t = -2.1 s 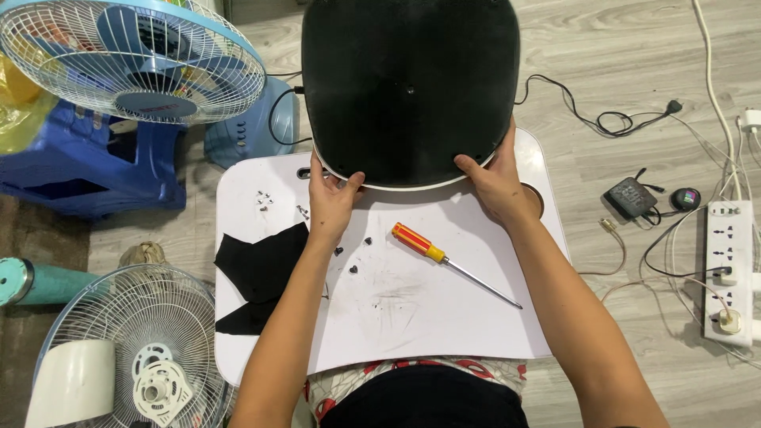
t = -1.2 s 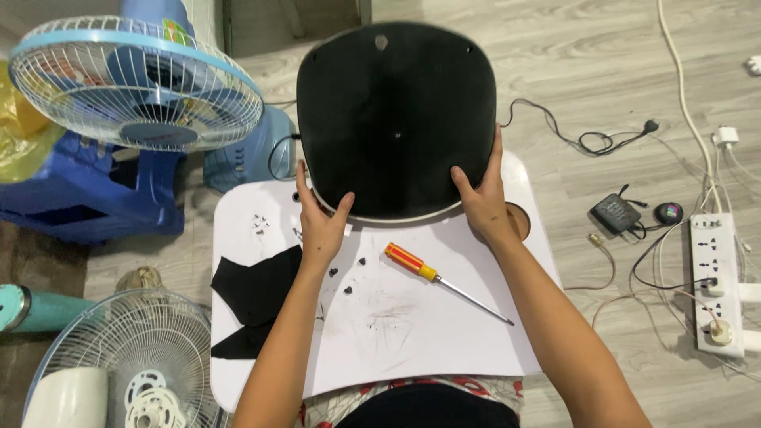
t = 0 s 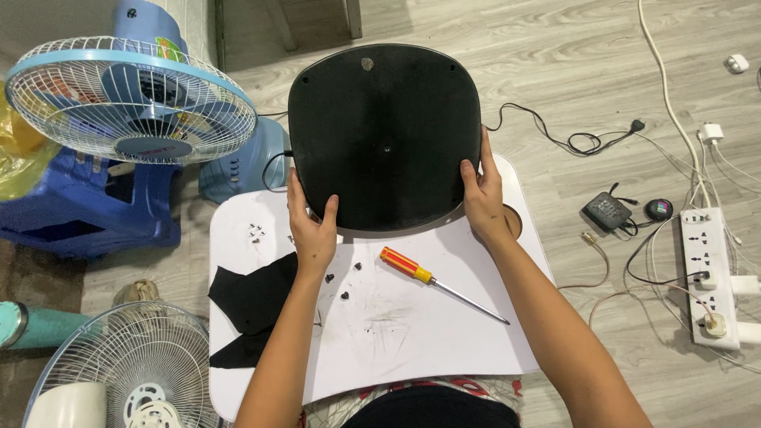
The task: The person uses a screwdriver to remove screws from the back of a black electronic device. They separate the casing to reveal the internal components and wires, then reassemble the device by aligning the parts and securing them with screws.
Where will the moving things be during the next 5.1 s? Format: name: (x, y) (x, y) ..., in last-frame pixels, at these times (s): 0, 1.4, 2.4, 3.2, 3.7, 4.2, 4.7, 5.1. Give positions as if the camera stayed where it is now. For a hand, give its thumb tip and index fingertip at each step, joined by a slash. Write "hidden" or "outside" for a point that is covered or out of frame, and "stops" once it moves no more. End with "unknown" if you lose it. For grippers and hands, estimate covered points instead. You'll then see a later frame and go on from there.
left hand: (338, 197)/(293, 170) (332, 198)/(293, 173) (326, 195)/(292, 173) (340, 199)/(305, 179) (316, 190)/(313, 181) (320, 188)/(289, 169) (319, 190)/(289, 166) (318, 187)/(290, 162)

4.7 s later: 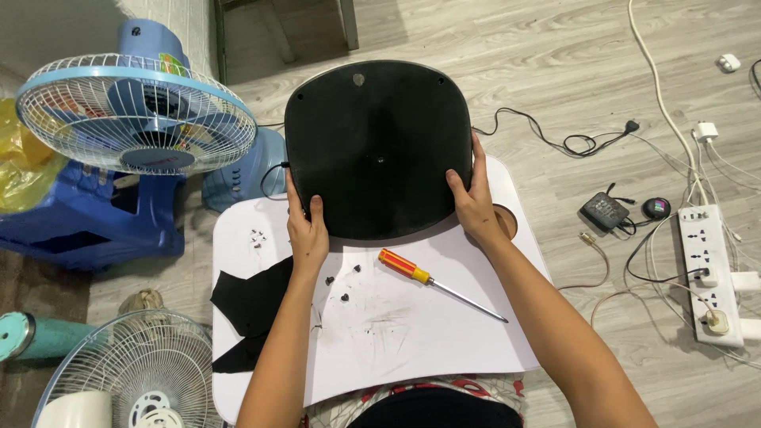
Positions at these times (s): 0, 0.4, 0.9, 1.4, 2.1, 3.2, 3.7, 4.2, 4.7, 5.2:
left hand: (317, 194)/(288, 171) (316, 191)/(289, 167) (305, 193)/(288, 167) (316, 193)/(293, 168) (319, 195)/(301, 170) (304, 209)/(293, 171) (311, 202)/(302, 169) (309, 196)/(294, 171) stops

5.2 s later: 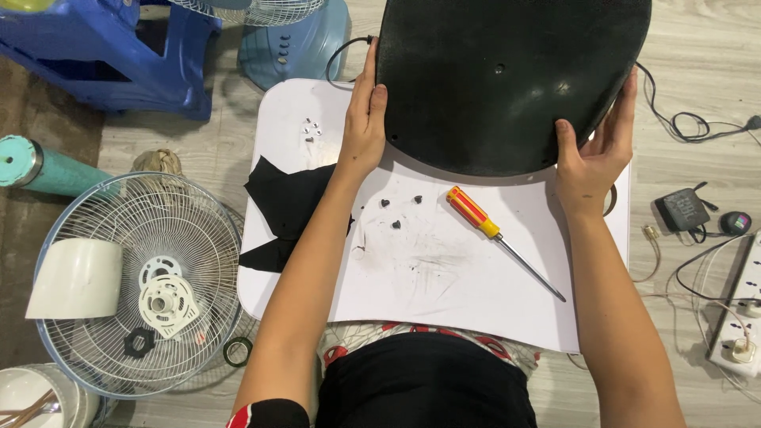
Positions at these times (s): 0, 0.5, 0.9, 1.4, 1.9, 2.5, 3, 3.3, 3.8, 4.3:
black fan base cover plate: (504, 67) (506, 65) (505, 58) (505, 60) (504, 56) (497, 61) (487, 73) (499, 78) (512, 72) (515, 73)
white fan base housing: (397, 16) (397, 16) (397, 16) (397, 16) (397, 16) (397, 16) (397, 16) (397, 16) outside outside
left hand: (384, 87)/(374, 46) (386, 86)/(377, 45) (384, 85)/(376, 41) (387, 88)/(376, 41) (380, 86)/(372, 54) (388, 82)/(380, 54) (370, 86)/(362, 69) (387, 18)/(383, 28) outside (414, 24)/outside
right hand: (557, 121)/(630, 76) (564, 120)/(630, 72) (568, 121)/(633, 70) (571, 117)/(631, 70) (574, 108)/(637, 65) (601, 98)/(634, 69) (654, 10)/outside outside (633, 15)/(590, 7) (621, 90)/(624, 70)

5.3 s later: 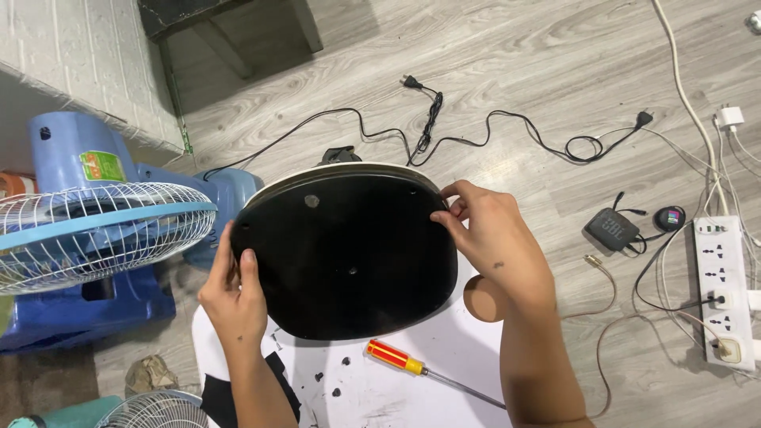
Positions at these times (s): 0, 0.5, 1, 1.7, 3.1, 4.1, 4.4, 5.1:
white fan base housing: (333, 169) (333, 169) (333, 169) (331, 179) hidden (322, 179) stops
left hand: (249, 255)/(230, 227) (253, 253)/(237, 223) (254, 245)/(239, 216) (269, 214)/(268, 188) (322, 329)/(268, 291) (334, 329)/(256, 287) stops
right hand: (439, 219)/(441, 198) (437, 221)/(450, 207) (436, 220)/(443, 211) (406, 186)/(407, 184) (429, 298)/(458, 232) (621, 277)/(631, 272) (608, 311)/(634, 313) (421, 274)/(461, 209)

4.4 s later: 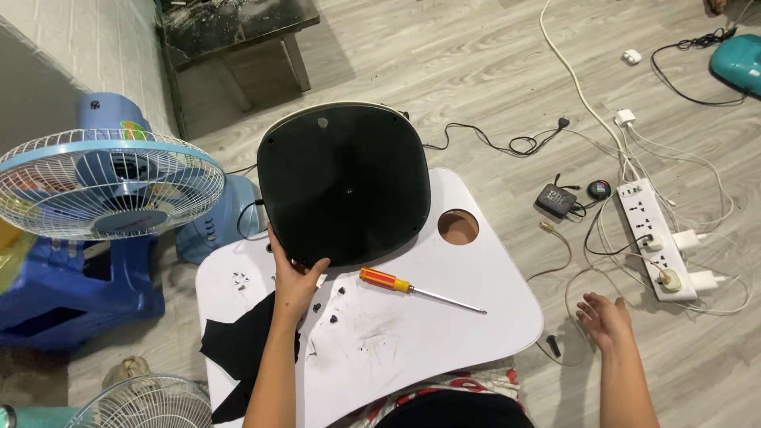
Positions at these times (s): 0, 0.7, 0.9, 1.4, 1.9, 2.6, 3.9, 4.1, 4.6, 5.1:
black fan base cover plate: (345, 187) (346, 187) (344, 179) (343, 175) (337, 174) (333, 174) (330, 168) (329, 168) (335, 167) (341, 166)
white fan base housing: (327, 105) (324, 106) (323, 103) (321, 94) (317, 89) (311, 90) (305, 84) (304, 85) (303, 85) hidden
left hand: (334, 258)/(269, 224) (335, 257)/(269, 223) (331, 251)/(265, 218) (328, 248)/(263, 218) (322, 250)/(259, 219) (318, 250)/(257, 221) (319, 248)/(259, 221) (320, 247)/(259, 221) (329, 247)/(261, 219) (338, 248)/(268, 216)
right hand: (593, 294)/(620, 298) (405, 205)/(431, 152) (424, 188)/(437, 153) (420, 185)/(427, 148) (409, 212)/(425, 148) (405, 231)/(423, 149) (403, 227)/(402, 189) (401, 223)/(401, 186) (437, 158)/(410, 167) (436, 156)/(412, 184)

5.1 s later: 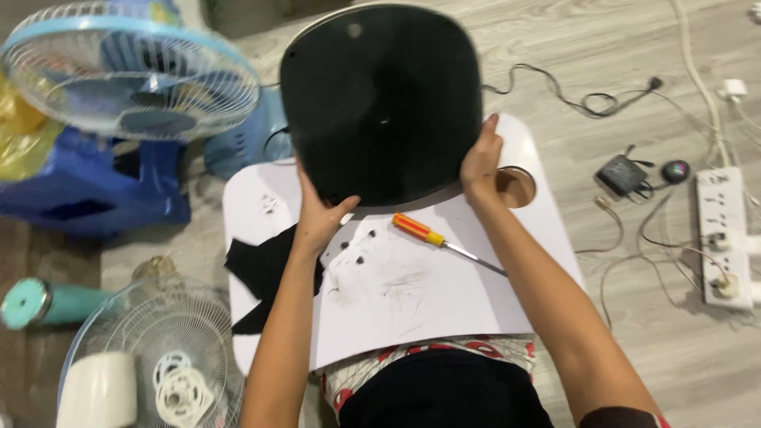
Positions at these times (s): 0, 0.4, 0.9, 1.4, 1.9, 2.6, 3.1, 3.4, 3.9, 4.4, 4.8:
black fan base cover plate: (382, 109) (388, 117) (397, 122) (398, 122) (402, 123) (426, 122) (423, 116) (400, 123) (394, 123) stops
left hand: (364, 200)/(294, 153) (363, 202)/(293, 151) (370, 208)/(303, 154) (376, 208)/(309, 153) (379, 207)/(308, 152) (385, 220)/(320, 156) (325, 189)/(301, 154) (318, 182)/(306, 152) (324, 184)/(306, 154) stops
right hand: (492, 115)/(456, 143) (467, 117)/(480, 90) (470, 119)/(479, 90) (471, 115)/(476, 86) (474, 119)/(477, 91) (502, 117)/(502, 111) (492, 120)/(494, 98) (482, 124)/(488, 98) (476, 127)/(481, 103) (469, 125)/(475, 100) (456, 124)/(463, 101)

